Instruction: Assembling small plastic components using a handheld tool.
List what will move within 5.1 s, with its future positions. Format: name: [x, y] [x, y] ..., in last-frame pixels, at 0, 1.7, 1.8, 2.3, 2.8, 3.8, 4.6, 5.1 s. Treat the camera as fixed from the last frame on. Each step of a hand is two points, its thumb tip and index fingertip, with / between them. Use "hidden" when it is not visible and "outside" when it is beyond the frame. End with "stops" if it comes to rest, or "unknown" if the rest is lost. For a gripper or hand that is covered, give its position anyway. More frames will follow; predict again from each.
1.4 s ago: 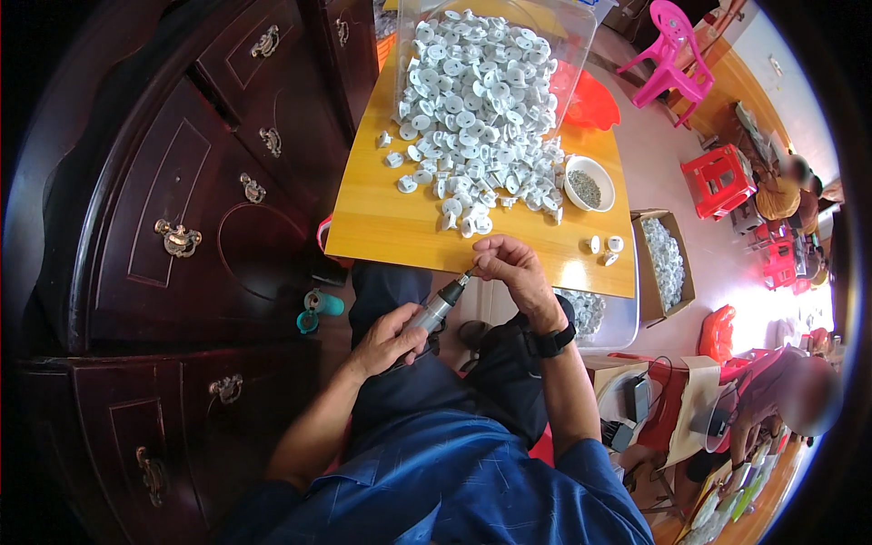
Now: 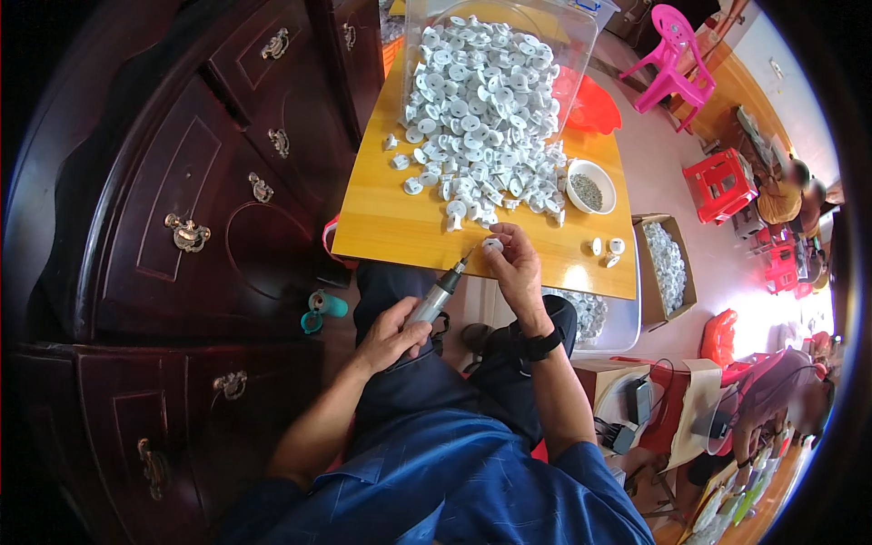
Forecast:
small white plastic component: [492, 245] [480, 256] [481, 256] [479, 259] [517, 247] [576, 237] stops
right hand: [485, 247]/[488, 233] [475, 262]/[476, 246] [474, 263]/[476, 247] [471, 266]/[473, 249] [511, 247]/[513, 238] [575, 196]/[576, 194] [566, 190]/[563, 196] [495, 239]/[491, 239]

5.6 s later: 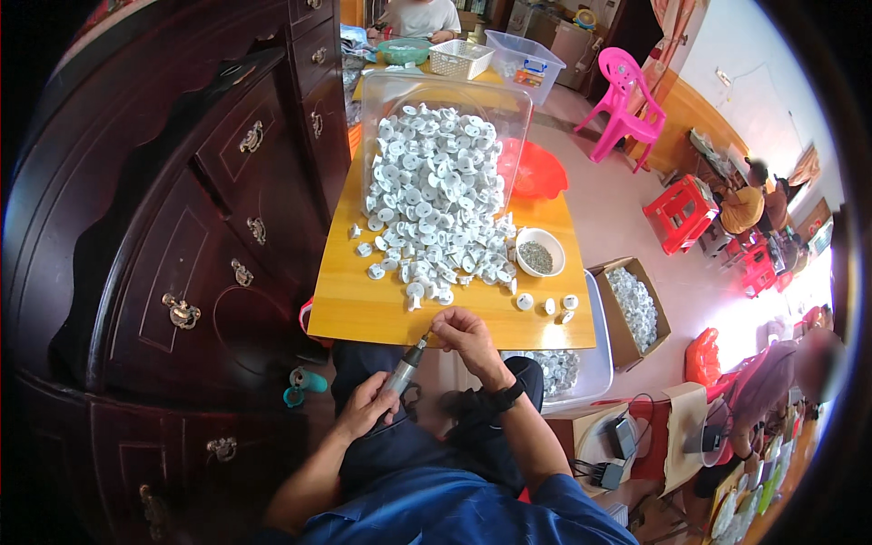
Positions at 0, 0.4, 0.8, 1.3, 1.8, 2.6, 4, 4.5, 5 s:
small white plastic component: [444, 296] [444, 296] [444, 296] [444, 296] [444, 296] [463, 309] [442, 322] stops
right hand: [435, 323]/[434, 321] [435, 321]/[433, 320] [436, 322]/[435, 321] [436, 325]/[433, 321] [452, 302]/[459, 289] [458, 311]/[455, 301] [441, 328]/[439, 316] [442, 332]/[439, 320] [437, 333]/[433, 323]

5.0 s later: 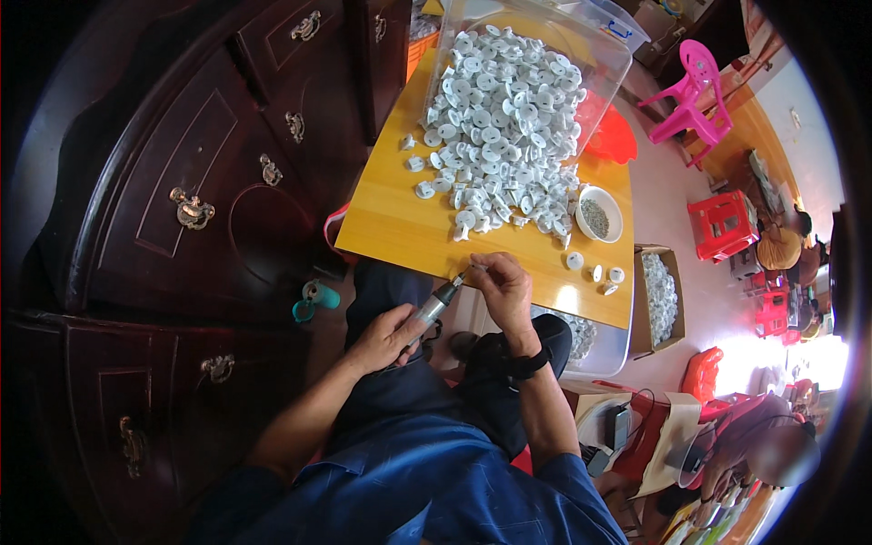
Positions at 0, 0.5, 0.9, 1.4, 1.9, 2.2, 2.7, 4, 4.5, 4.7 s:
small white plastic component: [478, 266] [478, 267] [528, 257] [573, 274] stops
left hand: [424, 320]/[422, 331] [417, 315]/[424, 329] [403, 302]/[427, 322] [411, 309]/[426, 322] [408, 312]/[418, 318] [415, 320]/[423, 326] stops
right hand: [476, 272]/[474, 259] [474, 271]/[473, 259] [526, 260]/[526, 251] [577, 248]/[578, 239] [588, 211]/[590, 208] [582, 219]/[583, 217] [591, 205]/[590, 203] [477, 245]/[475, 244] [471, 248]/[468, 249] [473, 251]/[471, 251]

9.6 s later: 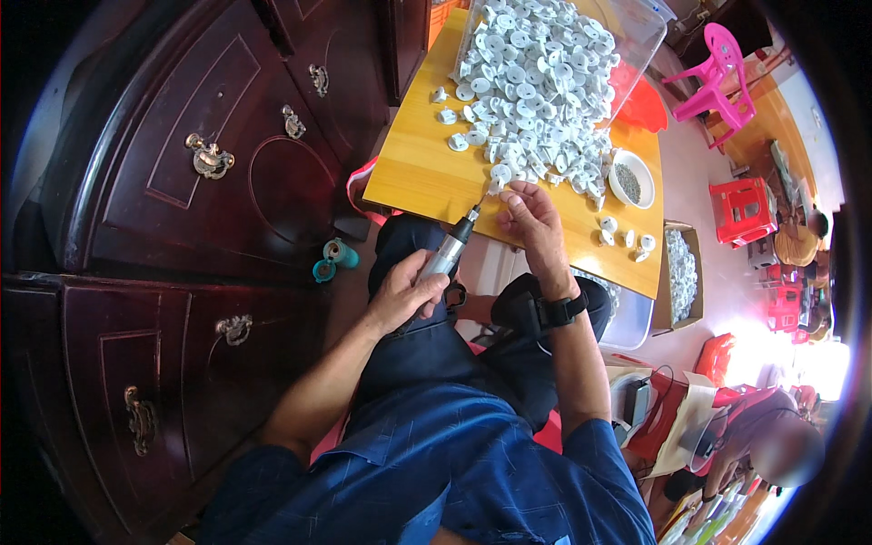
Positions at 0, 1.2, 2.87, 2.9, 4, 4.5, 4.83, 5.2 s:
small white plastic component: [497, 188] [513, 202] [505, 209] [505, 209] [502, 216] [503, 218] [544, 226] [618, 229]
right hand: [510, 196]/[508, 185] [511, 203]/[513, 196] [498, 216]/[497, 201] [498, 216]/[497, 200] [498, 220]/[498, 207] [495, 221]/[494, 207] [532, 224]/[529, 213] [615, 230]/[615, 218]

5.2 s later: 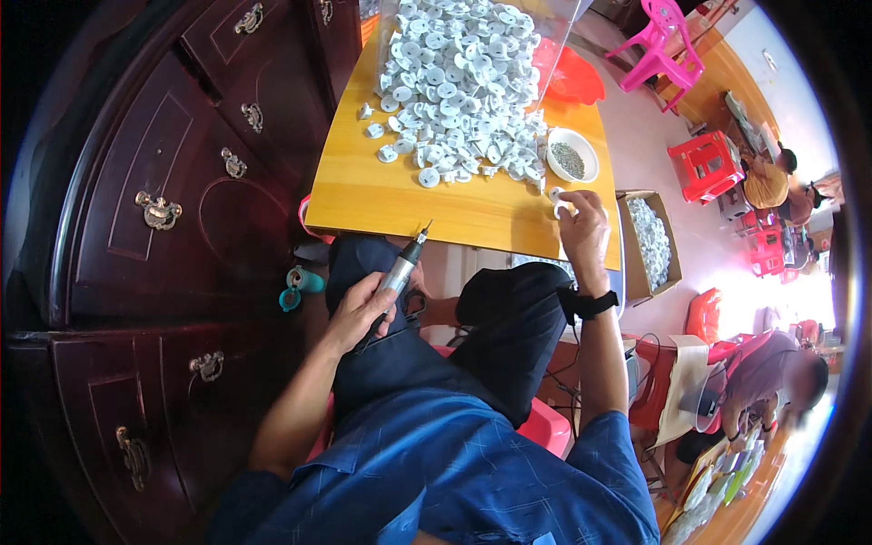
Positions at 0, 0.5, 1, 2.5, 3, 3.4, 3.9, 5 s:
small white plastic component: [564, 207] [573, 223] stops
small white plastic component: hidden hidden [514, 168] [514, 168] [514, 168] [505, 167] [494, 190] [458, 213]
left hand: [392, 287]/[399, 291] [399, 300]/[401, 294] [401, 305]/[400, 297] [399, 308]/[401, 291] [394, 301]/[396, 288] [396, 303]/[396, 287] stops
right hand: [563, 209]/[561, 197] [565, 161]/[568, 158] [563, 160]/[566, 159] [445, 222]/[443, 217] [482, 183]/[484, 183] [488, 169]/[501, 169] [494, 190]/[499, 183] [458, 219]/[456, 208]

